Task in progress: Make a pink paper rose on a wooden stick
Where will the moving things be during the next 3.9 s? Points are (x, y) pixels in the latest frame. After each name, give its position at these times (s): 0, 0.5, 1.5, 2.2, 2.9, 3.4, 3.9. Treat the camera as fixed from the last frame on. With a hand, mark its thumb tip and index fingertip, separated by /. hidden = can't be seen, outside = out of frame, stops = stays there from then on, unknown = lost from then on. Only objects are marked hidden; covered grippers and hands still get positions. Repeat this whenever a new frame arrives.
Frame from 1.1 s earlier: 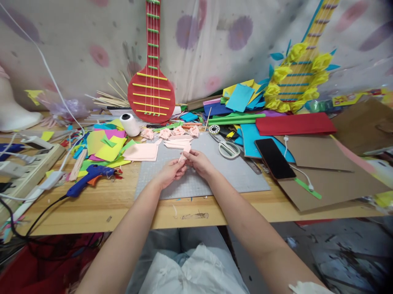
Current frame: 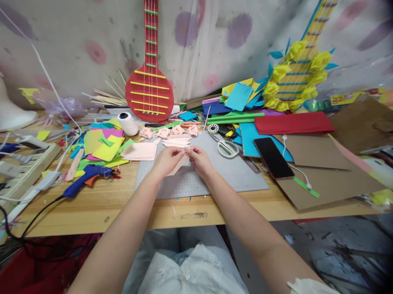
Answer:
folded pink paper strip: (180, 162) (187, 157) (190, 157) (182, 157) (184, 156) (183, 160) (179, 155)
left hand: (186, 152)/(184, 156) (186, 157)/(182, 162) (194, 157)/(194, 161) (184, 155)/(190, 156) (187, 157)/(191, 160) (187, 164)/(187, 167) (171, 155)/(166, 158)
right hand: (185, 148)/(189, 154) (192, 145)/(195, 151) (194, 145)/(196, 150) (191, 149)/(192, 151) (188, 152)/(190, 154) (188, 151)/(192, 155) (190, 152)/(193, 156)

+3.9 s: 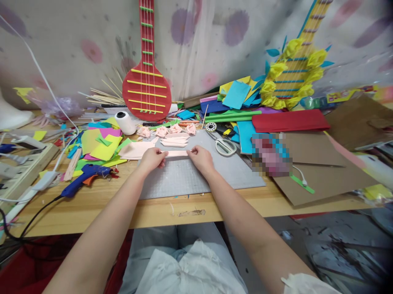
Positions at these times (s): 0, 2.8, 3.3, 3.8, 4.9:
folded pink paper strip: (177, 154) (167, 153) stops
folded pink paper strip: (174, 145) (174, 145) (174, 145) (174, 141) (177, 153)
left hand: (169, 154)/(164, 157) (157, 150)/(156, 148) (173, 159)/(176, 154) (169, 158)/(170, 157) (179, 155)/(178, 153)

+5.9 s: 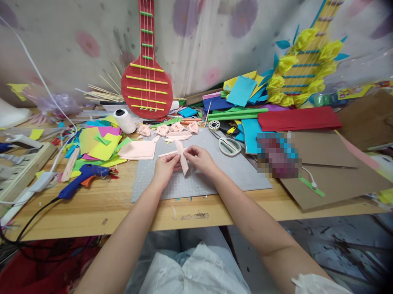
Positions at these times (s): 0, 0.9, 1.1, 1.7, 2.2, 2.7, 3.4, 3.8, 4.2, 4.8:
folded pink paper strip: (182, 158) (184, 153) (185, 150) (185, 152) (185, 151) (187, 150) (191, 153) (183, 151) stops
left hand: (183, 155)/(183, 155) (182, 153)/(185, 159) (184, 155)/(184, 164) (187, 160)/(190, 161) (187, 159)/(188, 164) (187, 158)/(186, 167) (186, 158)/(189, 167) (174, 151)/(175, 160) (162, 148)/(166, 156) (174, 156)/(178, 149)
right hand: (184, 154)/(185, 156) (185, 150)/(189, 152) (186, 149)/(190, 152) (188, 147)/(190, 150) (189, 146)/(191, 148) (180, 154)/(181, 158) (197, 141)/(198, 144) (194, 144)/(198, 150) (189, 145)/(192, 151) (186, 145)/(189, 151)

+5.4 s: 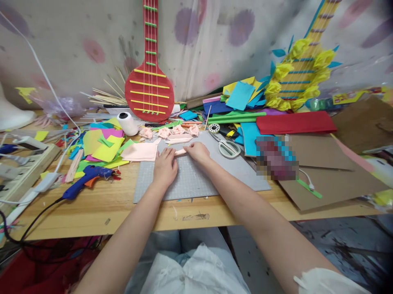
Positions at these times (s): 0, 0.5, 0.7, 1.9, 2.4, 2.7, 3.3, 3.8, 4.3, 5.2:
folded pink paper strip: (179, 140) (179, 140) (179, 140) (179, 140) (179, 140) (181, 135) (175, 160) (179, 159) (174, 162) (183, 151)
folded pink paper strip: (180, 137) (180, 137) (180, 137) hidden hidden (179, 134) (173, 163) (167, 165) (168, 163) (171, 162)
left hand: (175, 160)/(177, 150) (182, 164)/(178, 153) (180, 164)/(178, 153) (183, 167)/(177, 148) (173, 161)/(173, 148) (167, 158)/(168, 149) (171, 155)/(174, 154) (165, 154)/(171, 153) (165, 152)/(170, 148) (168, 155)/(169, 150)
right hand: (184, 147)/(187, 151) (182, 150)/(182, 147) (178, 159)/(176, 151) (185, 142)/(180, 135) (182, 139)/(179, 136) (184, 142)/(183, 139) (176, 160)/(179, 159) (180, 158)/(183, 156) (174, 160)/(174, 158) (184, 152)/(187, 154)

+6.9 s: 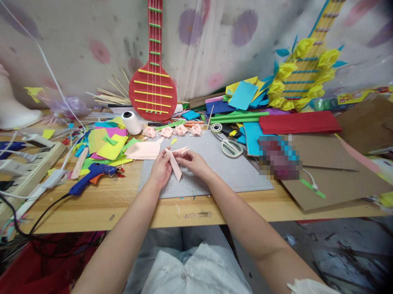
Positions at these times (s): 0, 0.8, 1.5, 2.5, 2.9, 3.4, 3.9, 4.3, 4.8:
folded pink paper strip: hidden hidden hidden hidden (177, 160) (172, 155) (170, 161) (169, 162) (170, 157)
folded pink paper strip: hidden hidden (179, 152) (176, 154) (179, 160) (172, 155) (170, 161) (169, 162) (170, 157)
folded pink paper strip: (181, 151) (181, 151) (180, 149) (176, 154) (179, 159) (172, 155) (170, 161) (169, 162) (170, 157)
folded pink paper strip: (174, 164) (176, 160) (192, 150) (191, 146) (181, 158) (172, 155) (170, 161) (169, 162) (170, 157)
left hand: (171, 154)/(170, 148) (168, 147)/(165, 140) (176, 155)/(178, 151) (181, 152)/(180, 146) (175, 144)/(183, 151) (171, 145)/(174, 149) (160, 146)/(164, 149) (160, 146)/(164, 148) (167, 144)/(169, 146)
right hand: (176, 160)/(179, 161) (178, 161)/(179, 163) (192, 150)/(194, 153) (192, 148)/(195, 152) (182, 159)/(185, 161) (177, 156)/(178, 155) (175, 168)/(176, 161) (174, 171)/(177, 170) (172, 164)/(176, 160)

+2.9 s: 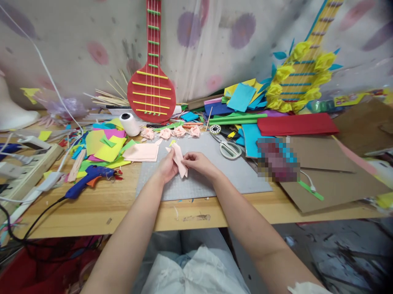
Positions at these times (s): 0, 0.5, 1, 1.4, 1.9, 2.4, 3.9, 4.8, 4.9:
folded pink paper strip: (176, 162) (170, 157) (169, 163) (168, 164) (169, 159) (172, 166) (170, 161) (177, 146) (179, 144)
folded pink paper strip: (177, 162) (170, 157) (169, 163) (168, 164) (169, 159) (172, 166) (170, 161) (177, 146) (179, 144)
folded pink paper strip: (178, 161) (170, 157) (169, 163) (168, 164) (169, 159) (172, 166) (170, 161) (177, 146) (179, 143)
folded pink paper strip: (180, 160) (170, 157) (169, 163) (168, 164) (169, 159) (172, 166) (170, 161) (177, 146) (179, 144)
left hand: (173, 146)/(182, 153) (170, 147)/(173, 151) (158, 148)/(162, 151) (159, 148)/(163, 150) (165, 146)/(167, 148) (161, 144)/(168, 149) (154, 149)/(161, 150) (173, 136)/(178, 139) (178, 137)/(182, 138)
right hand: (181, 162)/(184, 163) (176, 158)/(177, 157) (173, 170)/(175, 163) (173, 173)/(176, 172) (171, 166)/(175, 162) (173, 170)/(177, 171) (174, 165)/(174, 172) (179, 152)/(180, 160) (181, 150)/(181, 158)

